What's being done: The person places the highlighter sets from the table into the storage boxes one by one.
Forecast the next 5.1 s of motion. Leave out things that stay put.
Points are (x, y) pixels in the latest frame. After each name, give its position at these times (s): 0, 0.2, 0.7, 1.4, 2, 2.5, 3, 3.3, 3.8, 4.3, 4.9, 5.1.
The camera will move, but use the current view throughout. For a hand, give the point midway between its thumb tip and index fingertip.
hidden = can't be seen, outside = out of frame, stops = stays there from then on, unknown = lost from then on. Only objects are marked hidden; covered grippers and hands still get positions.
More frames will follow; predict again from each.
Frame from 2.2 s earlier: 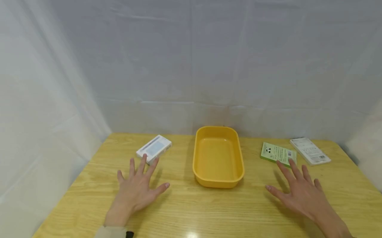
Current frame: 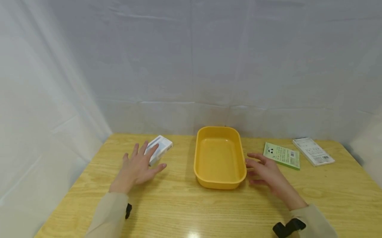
white and blue highlighter box: (157, 149) (157, 149) (157, 149) (158, 147) (157, 147) (157, 147) (157, 147) (155, 147) (155, 147) (159, 145) (166, 142) (167, 143)
left hand: (158, 152) (157, 150) (158, 146) (158, 145) (159, 144) (159, 145) (158, 145) (157, 145) (156, 146) (160, 144) (166, 143) (168, 143)

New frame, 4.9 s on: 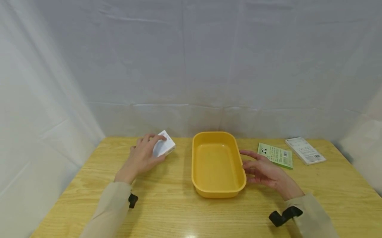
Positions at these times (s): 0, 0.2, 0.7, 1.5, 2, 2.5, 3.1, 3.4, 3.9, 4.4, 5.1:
white and blue highlighter box: (161, 146) (162, 146) (169, 145) (185, 147) (193, 151) (201, 153) (212, 155) (217, 157) (220, 164) (220, 168) (219, 171)
left hand: (161, 146) (163, 146) (169, 147) (183, 150) (191, 155) (200, 157) (210, 160) (214, 162) (219, 167) (219, 171) (220, 174)

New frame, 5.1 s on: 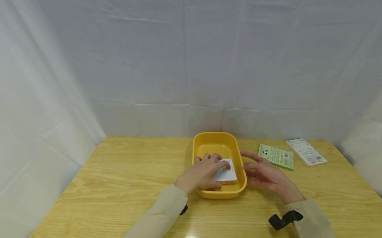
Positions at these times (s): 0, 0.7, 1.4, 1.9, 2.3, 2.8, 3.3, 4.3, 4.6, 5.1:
left hand: (220, 174) (220, 175) (212, 160) (192, 148) (187, 148) (189, 154) stops

